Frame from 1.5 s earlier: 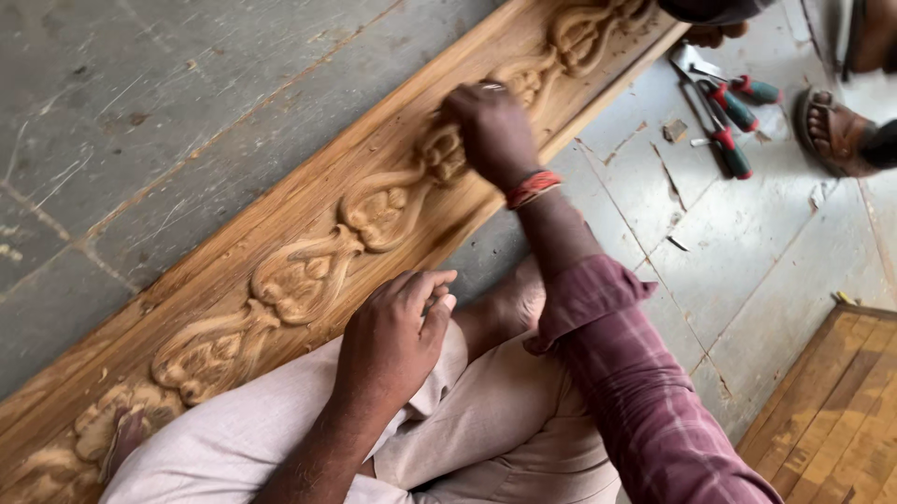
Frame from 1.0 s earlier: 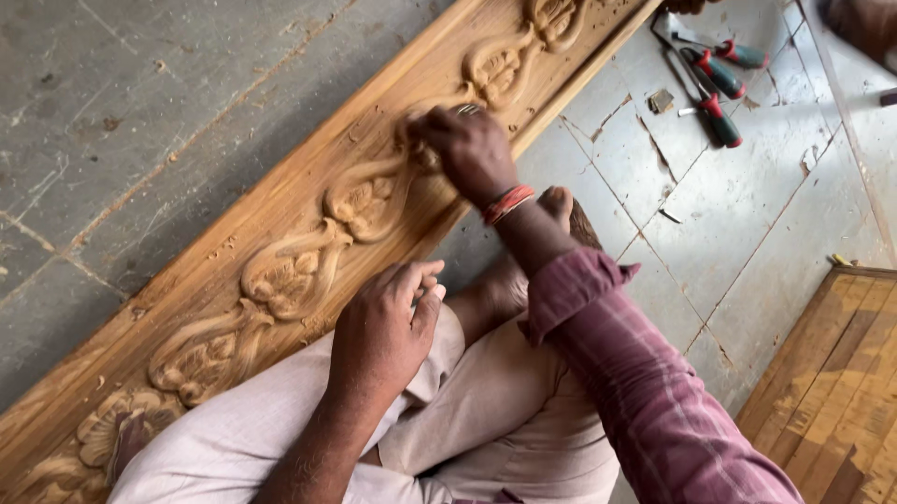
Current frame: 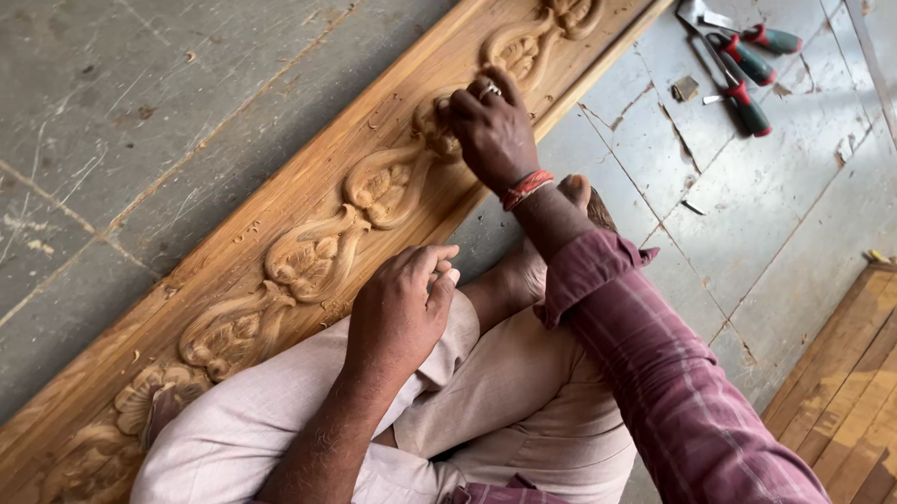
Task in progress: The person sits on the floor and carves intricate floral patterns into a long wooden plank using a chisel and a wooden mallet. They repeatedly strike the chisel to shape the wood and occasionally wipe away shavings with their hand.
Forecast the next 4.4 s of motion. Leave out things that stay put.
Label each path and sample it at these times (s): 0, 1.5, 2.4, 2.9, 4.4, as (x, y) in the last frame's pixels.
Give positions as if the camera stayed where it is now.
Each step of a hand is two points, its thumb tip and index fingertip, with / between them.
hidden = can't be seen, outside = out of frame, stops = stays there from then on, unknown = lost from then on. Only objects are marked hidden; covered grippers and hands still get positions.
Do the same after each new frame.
left hand: (453, 275)/(447, 252) (459, 272)/(459, 245) (505, 167)/(495, 168) (508, 153)/(502, 158) (507, 126)/(503, 123)
right hand: (444, 118)/(436, 120) (494, 255)/(479, 241) (630, 168)/(621, 159) (641, 169)/(631, 158) (620, 166)/(609, 156)

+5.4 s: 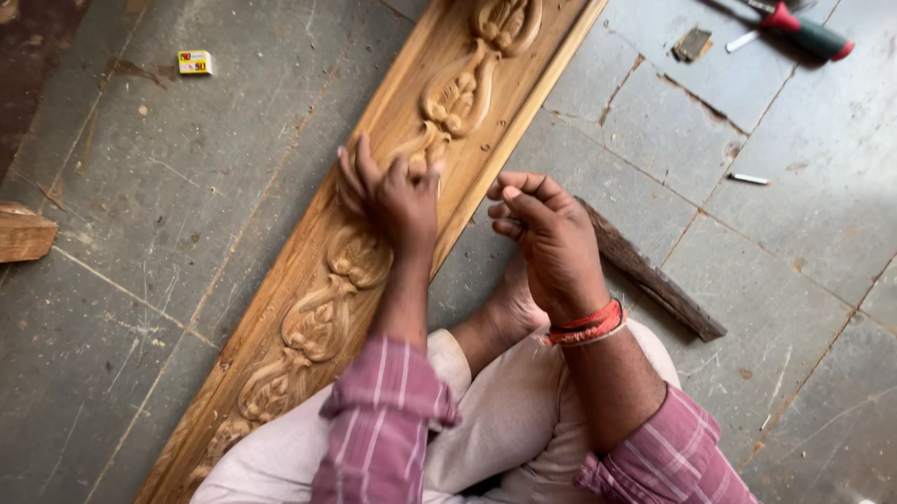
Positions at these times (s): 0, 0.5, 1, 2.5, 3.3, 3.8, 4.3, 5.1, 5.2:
small folded brown sandpaper piece: hidden hidden (325, 328) (364, 217) (366, 166) hidden hidden (369, 182) hidden
left hand: (437, 166)/(419, 178) (424, 162)/(414, 167) (312, 309)/(316, 311) (281, 330)/(292, 310) (274, 335)/(284, 315) (264, 339)/(271, 319) (251, 338)/(252, 318) stops
right hand: (512, 186)/(501, 176) (497, 181)/(488, 169) (342, 359)/(322, 310) (374, 215)/(361, 212) (371, 165)/(368, 168) (371, 203)/(366, 209) (382, 210)/(377, 215) (381, 192)/(370, 192) (369, 209)/(366, 214)

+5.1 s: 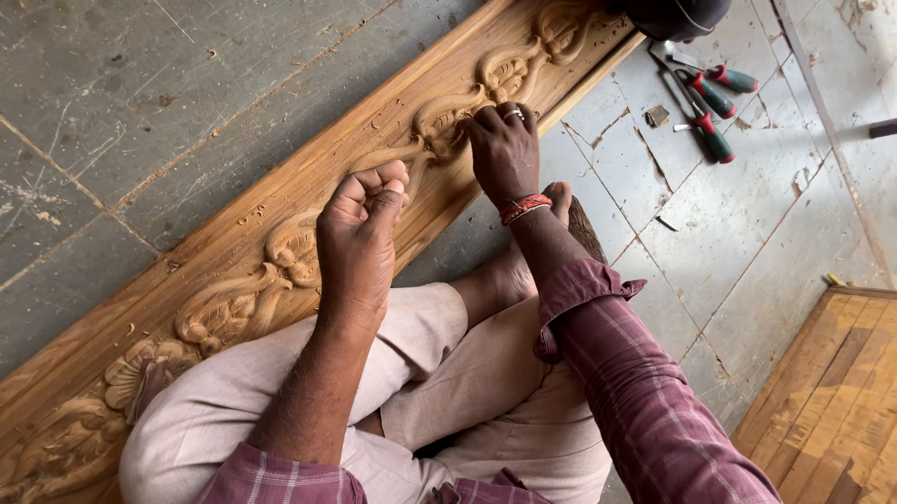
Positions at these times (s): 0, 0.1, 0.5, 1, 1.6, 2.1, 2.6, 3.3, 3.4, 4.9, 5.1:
small folded brown sandpaper piece: (465, 123) hidden hidden hidden hidden hidden hidden hidden hidden (462, 224) (467, 216)
left hand: (402, 183)/(405, 169) (403, 184)/(405, 168) (407, 184)/(412, 172) (408, 186)/(412, 172) (413, 188)/(418, 173) (414, 190)/(418, 176) (418, 190)/(422, 176) (412, 194)/(416, 180) (401, 185)/(408, 176) (434, 239)/(430, 233) (428, 243)/(427, 234)
right hand: (472, 137)/(459, 133) (455, 145)/(446, 149) (469, 133)/(458, 128) (479, 113)/(468, 118) (462, 112)/(448, 123) (461, 108)/(453, 119) (474, 134)/(459, 138) (462, 138)/(453, 152) (481, 129)/(469, 132) (485, 239)/(471, 214) (489, 216)/(477, 207)

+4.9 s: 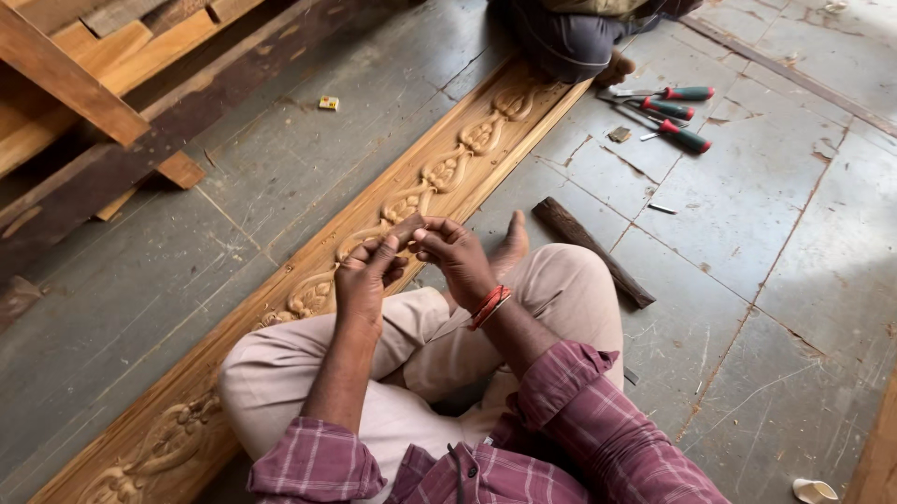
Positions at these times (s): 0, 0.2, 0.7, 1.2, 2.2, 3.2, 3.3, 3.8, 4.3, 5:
small folded brown sandpaper piece: (406, 230) (420, 229) (404, 230) (394, 227) (397, 233) (385, 253) (392, 247) (396, 251) (395, 253) (395, 221)
left hand: (389, 242)/(392, 243) (386, 246)/(388, 243) (408, 240)/(401, 227) (402, 237)/(393, 231) (393, 245)/(379, 223) (377, 242)/(379, 237) (381, 242)/(387, 238) (388, 249)/(391, 240) (386, 245)/(388, 248) (336, 241)/(323, 234)
right hand: (418, 233)/(414, 223) (432, 225)/(428, 223) (414, 234)/(409, 223) (400, 236)/(394, 225) (414, 224)/(415, 222) (396, 256)/(395, 246) (400, 246)/(401, 243) (409, 244)/(409, 241) (408, 256)/(403, 250) (397, 225)/(396, 230)

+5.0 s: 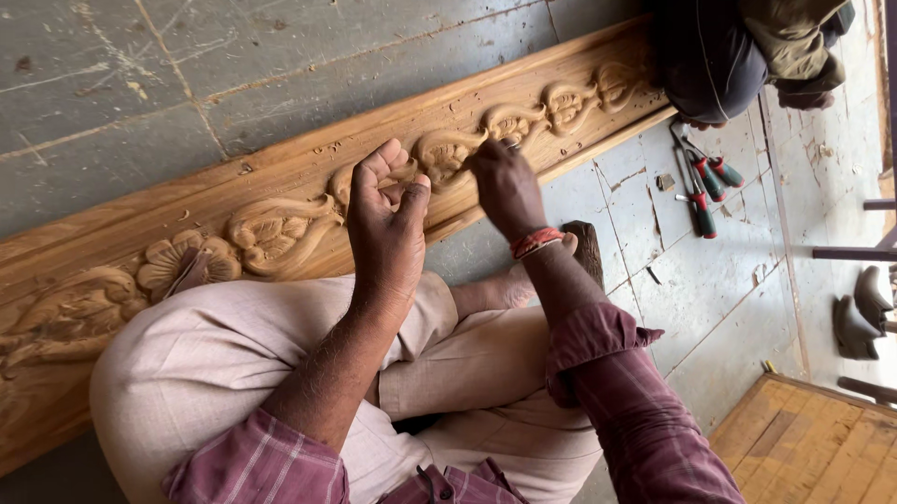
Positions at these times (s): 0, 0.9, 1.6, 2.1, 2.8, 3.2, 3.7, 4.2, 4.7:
left hand: (422, 180)/(397, 148) (429, 186)/(413, 157) (436, 185)/(422, 158) (439, 185)/(428, 158) (445, 185)/(439, 162) (448, 193)/(450, 175) (457, 197)/(460, 182) (467, 205)/(467, 193) (470, 210)/(472, 198)
right hand: (469, 170)/(462, 173) (478, 155)/(472, 157) (469, 136)/(464, 141) (476, 133)/(469, 133) (511, 129)/(507, 134) (541, 133)/(538, 137) (557, 101)/(554, 106) (569, 117)/(564, 122) (624, 103)/(623, 105)

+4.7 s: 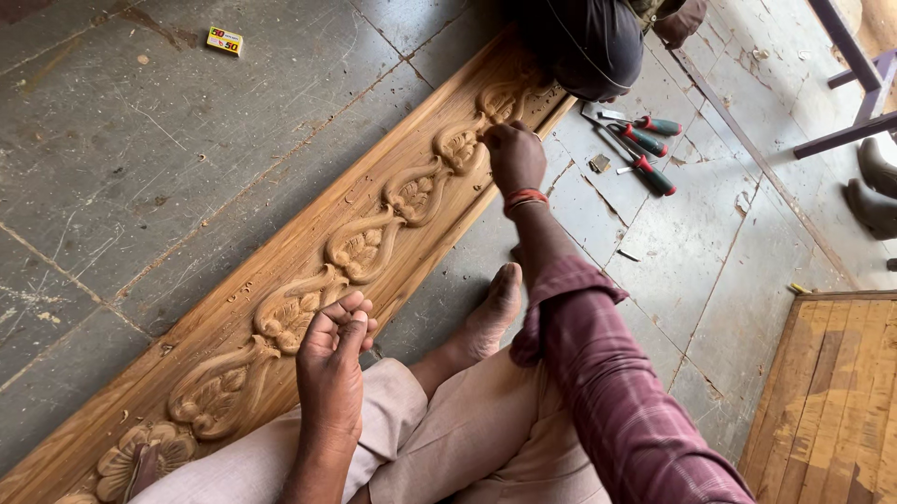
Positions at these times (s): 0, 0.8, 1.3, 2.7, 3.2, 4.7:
left hand: (361, 317)/(362, 302) (356, 315)/(356, 302) (356, 321)/(356, 308) (357, 318)/(357, 303) (358, 318)/(357, 305) (394, 321)/(378, 317)
right hand: (487, 138)/(487, 139) (473, 140)/(468, 147) (460, 151)/(456, 159) (479, 107)/(471, 114) (460, 111)/(459, 118) (406, 314)/(402, 315)

